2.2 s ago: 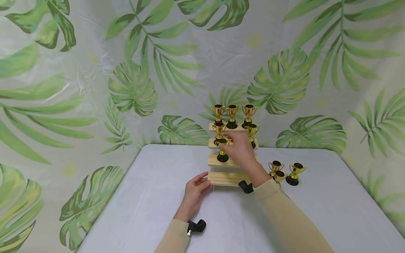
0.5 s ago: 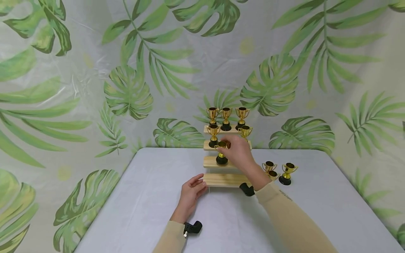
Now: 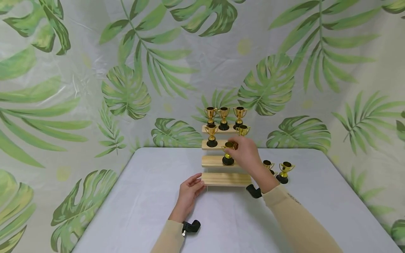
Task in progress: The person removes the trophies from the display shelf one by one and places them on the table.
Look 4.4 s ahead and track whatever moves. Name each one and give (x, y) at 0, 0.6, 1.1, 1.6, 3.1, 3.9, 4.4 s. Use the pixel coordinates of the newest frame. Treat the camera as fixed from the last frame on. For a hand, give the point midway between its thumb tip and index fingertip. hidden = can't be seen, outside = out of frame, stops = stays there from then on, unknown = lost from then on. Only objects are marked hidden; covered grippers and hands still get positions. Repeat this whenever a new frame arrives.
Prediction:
small gold trophy with black base: (228, 154) (244, 152) (257, 150) (268, 153) (295, 164) (296, 173) (289, 179)
right hand: (227, 145) (243, 144) (258, 142) (268, 144) (296, 156) (296, 165) (292, 170)

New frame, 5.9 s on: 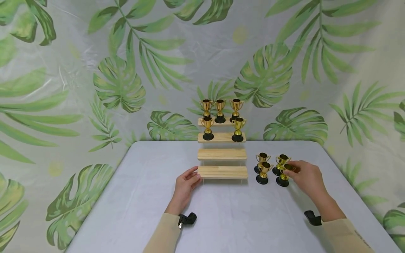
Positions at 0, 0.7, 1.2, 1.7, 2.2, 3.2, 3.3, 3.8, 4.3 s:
right hand: (286, 167) (287, 166) (288, 160) (283, 153) (274, 145) (256, 131) (255, 130) (249, 124) (245, 121)

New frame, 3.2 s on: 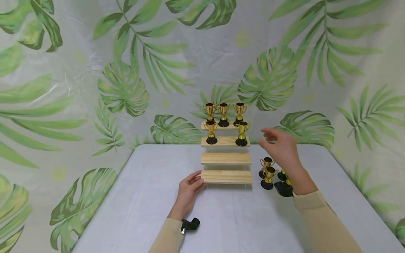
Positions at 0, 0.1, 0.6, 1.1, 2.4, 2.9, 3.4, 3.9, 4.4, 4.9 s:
small gold trophy with black base: (242, 134) (242, 134) (242, 134) (242, 134) (241, 135) (242, 135) (242, 136) (243, 142) (247, 148) (255, 153)
right hand: (261, 135) (259, 133) (252, 127) (248, 124) (241, 125) (241, 126) (240, 127) (242, 130) (244, 138) (253, 143)

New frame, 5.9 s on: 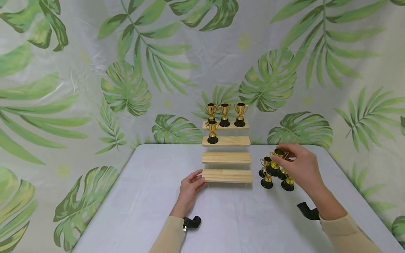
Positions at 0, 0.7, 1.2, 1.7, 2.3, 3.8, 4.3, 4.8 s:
small gold trophy with black base: (276, 162) (285, 171) (283, 176) (282, 181) (281, 183) (283, 188) (278, 187) (278, 187)
right hand: (275, 153) (283, 164) (283, 170) (282, 175) (282, 178) (286, 177) (287, 174) (282, 172)

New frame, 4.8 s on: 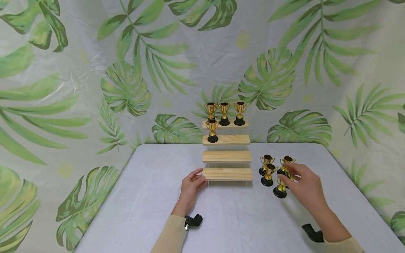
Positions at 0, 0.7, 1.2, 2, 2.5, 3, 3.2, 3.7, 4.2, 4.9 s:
right hand: (282, 169) (271, 166) (263, 163) (254, 160) (246, 155) (239, 148) (236, 145) (230, 135) (224, 127) (216, 118)

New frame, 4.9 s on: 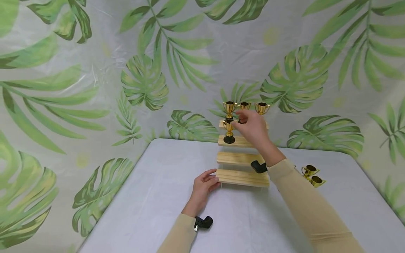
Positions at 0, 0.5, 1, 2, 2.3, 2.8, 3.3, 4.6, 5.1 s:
small gold trophy with black base: (229, 131) (229, 131) (230, 132) (229, 132) (229, 133) (229, 133) (228, 134) (240, 146) (251, 153)
right hand: (235, 118) (229, 121) (227, 123) (227, 124) (227, 125) (226, 127) (226, 127) (238, 138) (248, 146)

